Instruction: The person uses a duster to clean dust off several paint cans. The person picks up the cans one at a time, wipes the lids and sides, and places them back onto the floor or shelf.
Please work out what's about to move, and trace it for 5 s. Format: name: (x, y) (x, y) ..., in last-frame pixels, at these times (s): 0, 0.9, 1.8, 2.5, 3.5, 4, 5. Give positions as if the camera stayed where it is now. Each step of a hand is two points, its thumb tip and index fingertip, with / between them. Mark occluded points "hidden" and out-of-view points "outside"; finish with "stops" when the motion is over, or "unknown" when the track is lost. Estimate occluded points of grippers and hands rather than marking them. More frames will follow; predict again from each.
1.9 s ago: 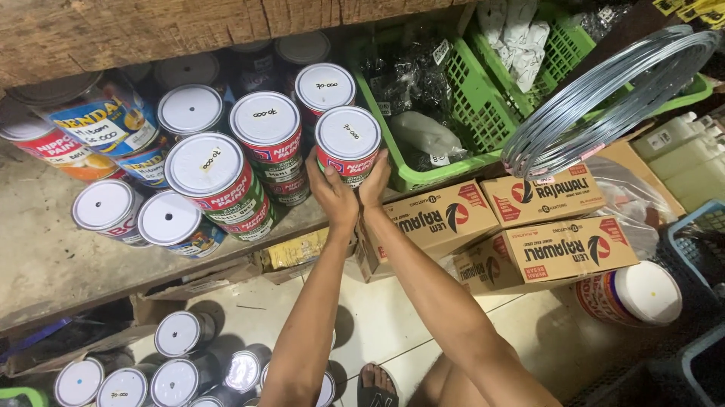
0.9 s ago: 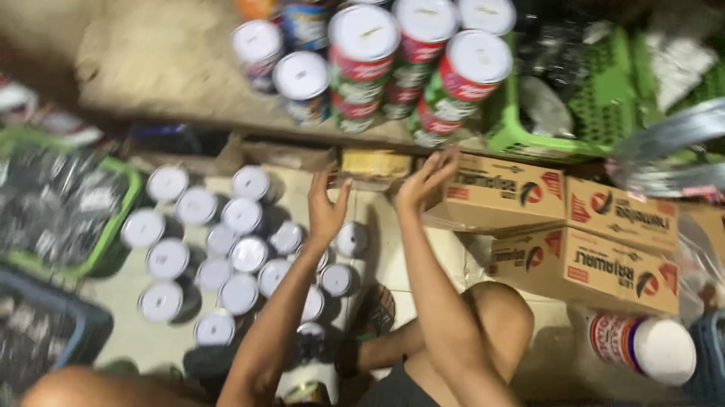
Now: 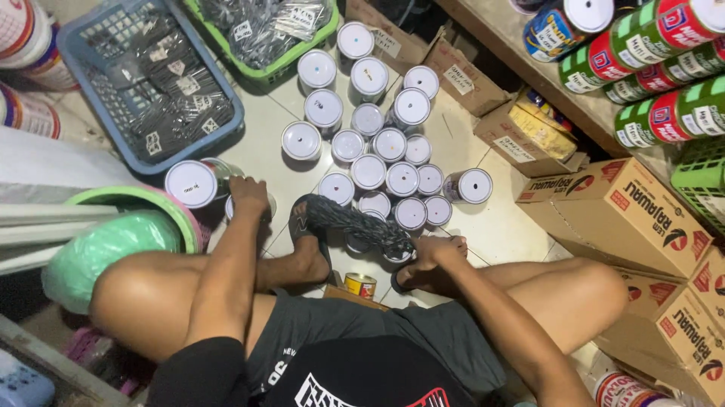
red and green Nippon paint can: (195, 183) (215, 172) (397, 144) (424, 91) (381, 109) (382, 108) (363, 118)
grey fluffy duster: (357, 226) (353, 226) (395, 238) (376, 231) (460, 125) (442, 125) (403, 136)
left hand: (263, 206)/(261, 188) (224, 194)/(177, 158) (400, 147)/(372, 90) (406, 97)/(433, 92) (361, 102)/(353, 82) (372, 118)/(370, 92) (355, 110)/(377, 98)
right hand: (409, 272)/(416, 251) (399, 231)/(392, 208) (420, 171)/(416, 129) (405, 258)/(416, 245) (475, 221)/(468, 227) (459, 207)/(453, 216) (458, 220)/(457, 235)

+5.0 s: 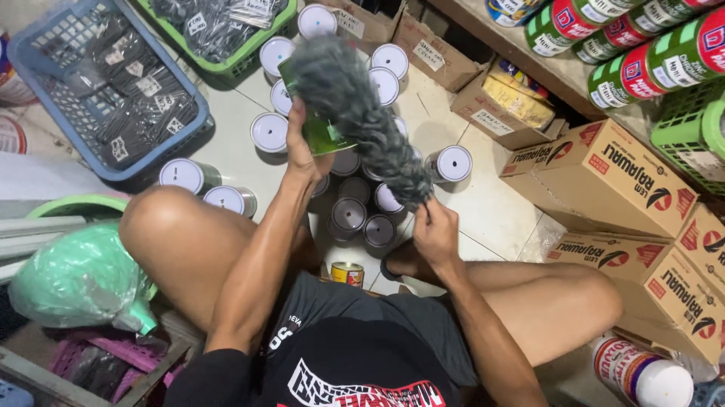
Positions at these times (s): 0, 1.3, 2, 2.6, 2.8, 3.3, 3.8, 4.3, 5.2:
red and green Nippon paint can: (321, 107) (322, 94) (328, 98) (332, 102) (328, 108) (329, 144) (334, 137) (337, 140) (340, 133)
grey fluffy duster: (362, 122) (399, 101) (394, 105) (382, 116) (381, 108) (383, 133) (403, 135) (390, 143) (398, 138)
left hand: (298, 99)/(324, 84) (274, 93)/(315, 77) (279, 92)/(324, 80) (299, 98)/(324, 91) (309, 103)/(328, 101) (315, 138)/(328, 134) (314, 134)/(321, 122) (311, 131)/(330, 121) (316, 131)/(327, 116)
right hand: (424, 203)/(424, 219) (430, 195)/(426, 207) (425, 195)/(421, 206) (412, 207)/(410, 218) (421, 200)/(417, 214) (419, 213)/(410, 220) (421, 220)/(418, 228) (416, 223)/(410, 227) (418, 217)/(418, 227)

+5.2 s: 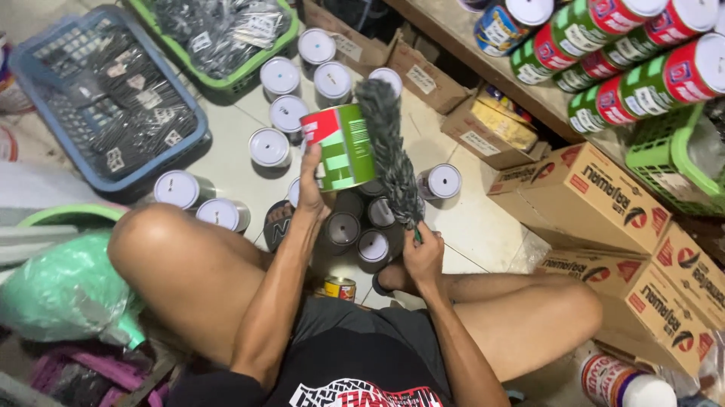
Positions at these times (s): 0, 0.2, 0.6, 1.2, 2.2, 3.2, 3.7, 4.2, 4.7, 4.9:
red and green Nippon paint can: (339, 147) (338, 146) (342, 146) (340, 147) (340, 153) (346, 152) (342, 148) (381, 159) (449, 184) (472, 192)
grey fluffy duster: (392, 154) (396, 153) (393, 153) (386, 154) (380, 154) (384, 156) (385, 160) (365, 195) stops
left hand: (315, 145)/(326, 131) (313, 141)/(329, 132) (322, 143)/(340, 136) (317, 145)/(335, 134) (314, 142)/(335, 135) (317, 138)/(338, 135) (310, 143)/(337, 138) (350, 146)/(375, 144) (436, 157)/(441, 152) (464, 160)/(465, 155)
right hand: (412, 230)/(411, 240) (415, 236)/(415, 246) (415, 232)/(416, 243) (409, 231)/(407, 239) (402, 233)/(403, 243) (407, 235)/(401, 237) (403, 229)/(400, 230) (423, 167)/(412, 163) (484, 180)/(466, 171) (516, 187)/(484, 171)

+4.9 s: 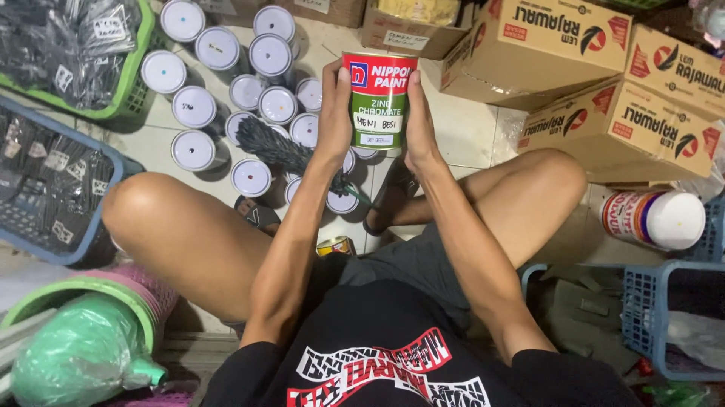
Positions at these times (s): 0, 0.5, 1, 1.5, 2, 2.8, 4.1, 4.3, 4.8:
red and green Nippon paint can: (378, 101) outside outside outside outside outside hidden hidden hidden
red and green Nippon paint can: (185, 236) (185, 236) (185, 236) (185, 236) (185, 236) (185, 236) (185, 236) (179, 239) (167, 221)
left hand: (343, 71)/(355, 64) outside outside outside outside outside (200, 219)/(152, 214) (210, 236)/(154, 231) (201, 222)/(149, 208)
right hand: (415, 73)/(386, 72) outside outside outside outside outside (272, 155)/(265, 138) (261, 164)/(250, 147) (254, 177)/(242, 164)

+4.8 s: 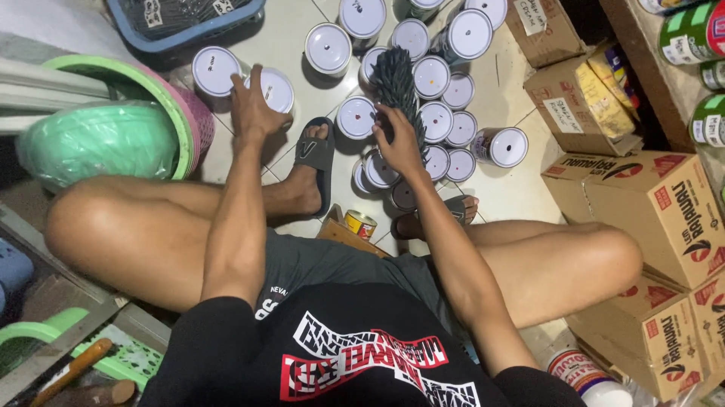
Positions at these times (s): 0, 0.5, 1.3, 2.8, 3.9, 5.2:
red and green Nippon paint can: (270, 95) (389, 77) (491, 76) (472, 86) (475, 107) (464, 102)
grey fluffy duster: (399, 99) (408, 125) (420, 157) (521, 85) (488, 99) (486, 100)
left hand: (291, 118)/(259, 67) (387, 91)/outside (457, 56)/(487, 63) (468, 126)/(460, 38) (482, 135)/(479, 49) (472, 133)/(465, 50)
right hand: (375, 126)/(376, 106) (412, 123)/(414, 77) (420, 206)/(437, 209) (538, 209)/(533, 212) (531, 202)/(516, 210) (533, 199)/(520, 207)

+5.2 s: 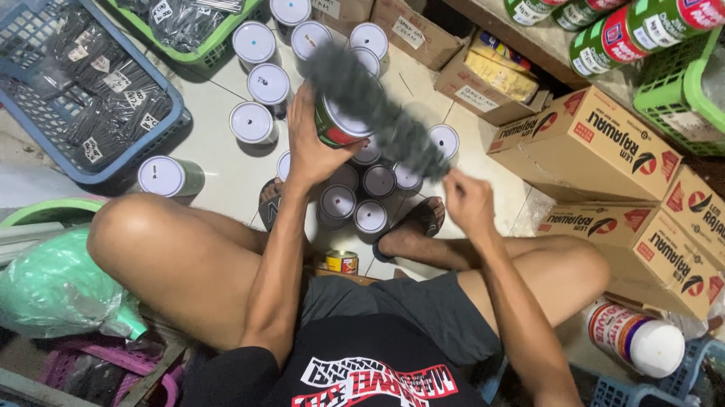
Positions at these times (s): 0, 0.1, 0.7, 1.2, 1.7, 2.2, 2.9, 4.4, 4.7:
red and green Nippon paint can: (343, 120) (344, 104) (341, 118) (334, 108) (322, 93) (310, 81) (301, 83) (313, 84) (306, 81)
grey fluffy duster: (376, 111) (410, 86) (378, 116) (352, 155) (388, 82) (372, 80) (368, 98) (380, 73) (366, 75)
left hand: (367, 141)/(324, 81) (362, 141)/(317, 71) (361, 144)/(323, 77) (346, 124)/(303, 77) (306, 88)/(314, 77) (282, 65)/(308, 58) (297, 69)/(284, 32) (260, 62)/(299, 42) (255, 75)/(300, 54)
right hand: (452, 175)/(446, 186) (466, 165)/(462, 176) (449, 178)/(447, 186) (429, 202)/(429, 205) (442, 179)/(438, 186) (428, 181)/(421, 190) (441, 179)/(439, 190) (438, 176)/(432, 188) (431, 180)/(420, 189)

